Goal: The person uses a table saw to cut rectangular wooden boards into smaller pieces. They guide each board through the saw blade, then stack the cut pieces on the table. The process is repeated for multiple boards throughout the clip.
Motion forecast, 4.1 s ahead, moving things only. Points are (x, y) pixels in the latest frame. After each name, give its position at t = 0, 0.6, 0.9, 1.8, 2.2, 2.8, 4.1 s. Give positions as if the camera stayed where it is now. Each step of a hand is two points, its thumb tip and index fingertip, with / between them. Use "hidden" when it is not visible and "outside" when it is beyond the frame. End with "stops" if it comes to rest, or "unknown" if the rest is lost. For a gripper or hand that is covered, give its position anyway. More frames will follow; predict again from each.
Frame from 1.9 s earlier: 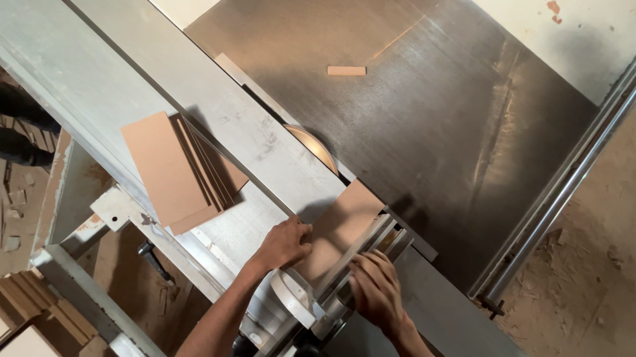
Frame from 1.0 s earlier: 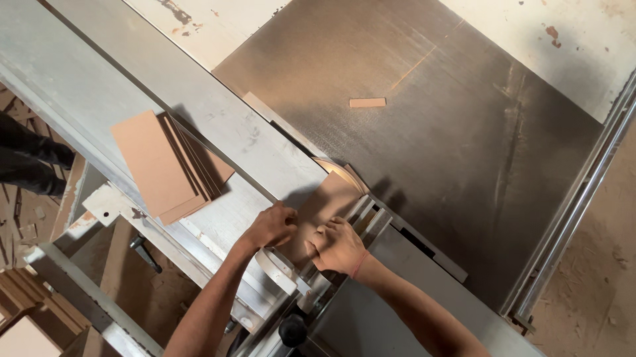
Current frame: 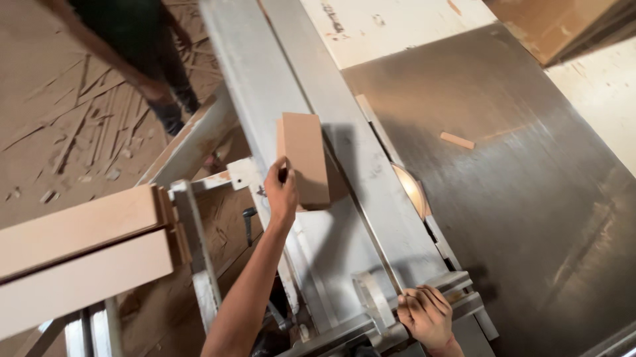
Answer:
short wooden board: (304, 159) (305, 173) (305, 173) (305, 173) (305, 173) (305, 173) hidden
wooden board strip: (84, 281) (26, 296) (64, 314) (257, 278) (315, 267) (337, 277) (312, 248)
curved metal flip stop: (374, 300) (388, 286) (392, 293) (378, 337) (407, 338) (400, 312) (387, 292)
sliding saw table with crosscut fence: (338, 193) (348, 210) (348, 210) (348, 210) (348, 210) (366, 213) (355, 188)
left hand: (293, 173)/(290, 162) (209, 233)/(183, 215) (209, 313)/(177, 274) (298, 275)/(293, 247) (259, 303)/(250, 283) (283, 314)/(281, 292) (251, 288)/(249, 285)
right hand: (402, 295)/(407, 302) (407, 281)/(405, 264) (389, 296)/(403, 267) outside/(386, 339) outside/(421, 346) (397, 337)/(403, 290) (409, 268)/(407, 259)

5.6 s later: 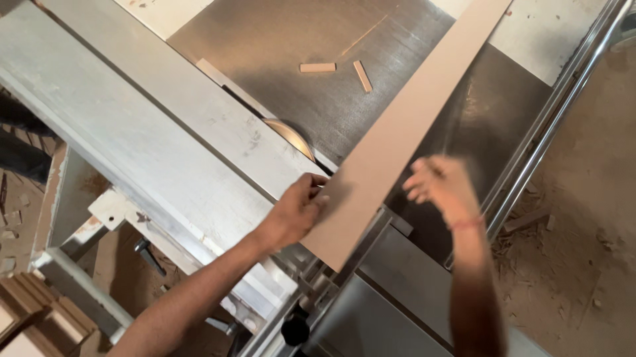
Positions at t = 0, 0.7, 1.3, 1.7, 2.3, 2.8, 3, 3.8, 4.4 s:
wooden board strip: (407, 124) (404, 105) (400, 105) (400, 103) (465, 84) (457, 78) (442, 80) (385, 118) (387, 118)
short wooden board: hidden hidden hidden hidden (322, 219) (221, 171) (177, 172) (165, 170) (165, 170)
sliding saw table with crosscut fence: (219, 171) (224, 160) (227, 162) (223, 168) (222, 169) (230, 178) (230, 178) (219, 168) (222, 162)
left hand: (325, 199)/(328, 190) (283, 224)/(294, 209) (286, 233)/(300, 208) (288, 240)/(298, 212) (300, 222)/(296, 219) (205, 184)/(194, 180) (172, 185)/(157, 180) (286, 224)/(289, 205) (281, 234)/(293, 211)
right hand: (417, 164)/(413, 171) (400, 124)/(418, 98) (397, 131)/(412, 96) (392, 130)/(407, 93) (427, 127)/(463, 114) (462, 127)/(460, 127) (444, 125)/(443, 125) (406, 105)/(417, 95) (393, 135)/(407, 101)

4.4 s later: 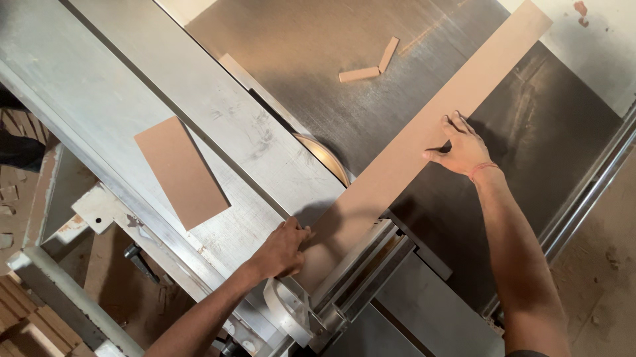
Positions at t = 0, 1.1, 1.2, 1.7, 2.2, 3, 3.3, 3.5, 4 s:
wooden board strip: (422, 139) (482, 119) (481, 117) (485, 123) (450, 150) (395, 170) (400, 165) (398, 164) (417, 132)
short wooden board: hidden (331, 240) (329, 239) (210, 184) (180, 177) stops
sliding saw table with crosscut fence: (237, 183) (227, 202) (221, 205) (214, 223) (214, 223) (235, 186) (238, 184) (236, 186) (232, 189)
left hand: (293, 258)/(307, 231) (308, 248)/(302, 243) (312, 252)/(303, 239) (197, 212)/(188, 197) (279, 210)/(292, 204) (302, 252)/(301, 240) (300, 256)/(296, 247) (300, 257)/(296, 246) (302, 252)/(298, 247)
right hand: (424, 154)/(445, 116) (450, 144)/(473, 131) (442, 153)/(475, 138) (488, 146)/(485, 148) (449, 172)/(442, 172) (423, 155)/(440, 124) (417, 163)/(434, 124) (417, 161)/(431, 124) (408, 151)/(426, 112)

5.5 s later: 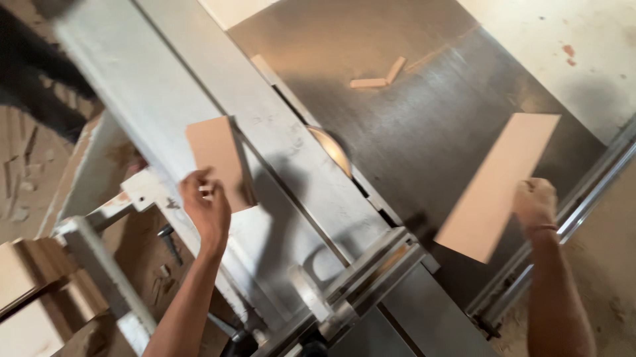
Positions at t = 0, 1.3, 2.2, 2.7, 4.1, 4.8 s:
wooden board strip: (499, 185) (399, 199) (429, 177) (442, 180) (394, 194) (362, 228)
short wooden board: hidden hidden hidden (349, 233) (210, 164) (210, 164)
sliding saw table with crosscut fence: (276, 188) (274, 179) (271, 177) (266, 174) (271, 182) (268, 175)
left hand: (214, 187)/(212, 176) (332, 241)/(337, 229) (332, 252)/(335, 234) (331, 246)/(326, 232) (293, 224)/(304, 215) (321, 236)/(330, 223)
right hand: (525, 186)/(519, 195) (443, 181)/(450, 152) (434, 172)/(442, 142) (461, 187)/(470, 157) (433, 181)/(434, 170) (438, 260)/(433, 257)

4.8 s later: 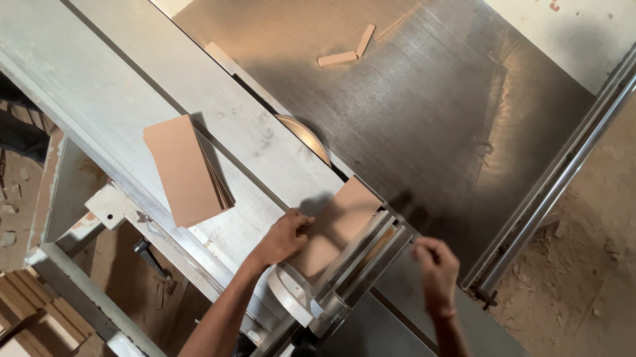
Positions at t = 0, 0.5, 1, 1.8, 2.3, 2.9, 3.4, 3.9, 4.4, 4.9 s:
wooden board strip: (336, 228) (341, 229) (336, 239) (319, 239) (161, 184) stops
wooden board strip: (25, 342) (25, 342) (25, 342) (25, 342) (25, 342) (25, 342) outside outside outside (265, 272)
curved metal flip stop: (291, 294) (291, 294) (291, 294) (291, 294) (291, 294) (291, 294) (291, 294) (290, 290) (290, 317) (282, 323)
sliding saw table with crosscut fence: (238, 180) (240, 185) (232, 186) (224, 190) (205, 211) (202, 221) (219, 218) stops
left hand: (300, 237)/(310, 222) (303, 238)/(310, 223) (301, 241)/(307, 226) (305, 242)/(305, 221) (160, 197)/(150, 181) (31, 356)/(18, 347) outside outside (211, 355)/(179, 308) (215, 334)/(201, 316)
right hand: (422, 247)/(416, 245) (326, 265)/(336, 267) (326, 269)/(341, 271) (323, 284)/(327, 282) (312, 295)/(318, 292) (325, 280)/(325, 277) (324, 320)/(325, 316) (286, 320)/(293, 279) outside/(306, 348) outside

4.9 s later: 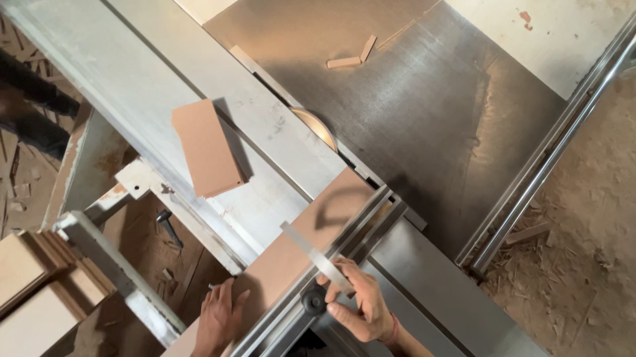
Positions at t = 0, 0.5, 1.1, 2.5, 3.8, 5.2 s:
wooden board strip: (278, 263) (293, 252) (294, 247) (358, 155) (421, 134) (483, 85)
sliding saw table with crosscut fence: (260, 171) (262, 160) (254, 158) (262, 155) (263, 153) (257, 161)
left hand: (244, 294)/(230, 279) (252, 287)/(232, 285) (255, 288)/(235, 290) (344, 219)/(347, 170) (310, 213)/(318, 199) (319, 211)/(315, 202)
right hand: (334, 307)/(331, 294) (331, 240)/(309, 237) (330, 230)/(333, 225) (398, 274)/(391, 247) (428, 122)/(443, 100) (448, 126)/(470, 122)

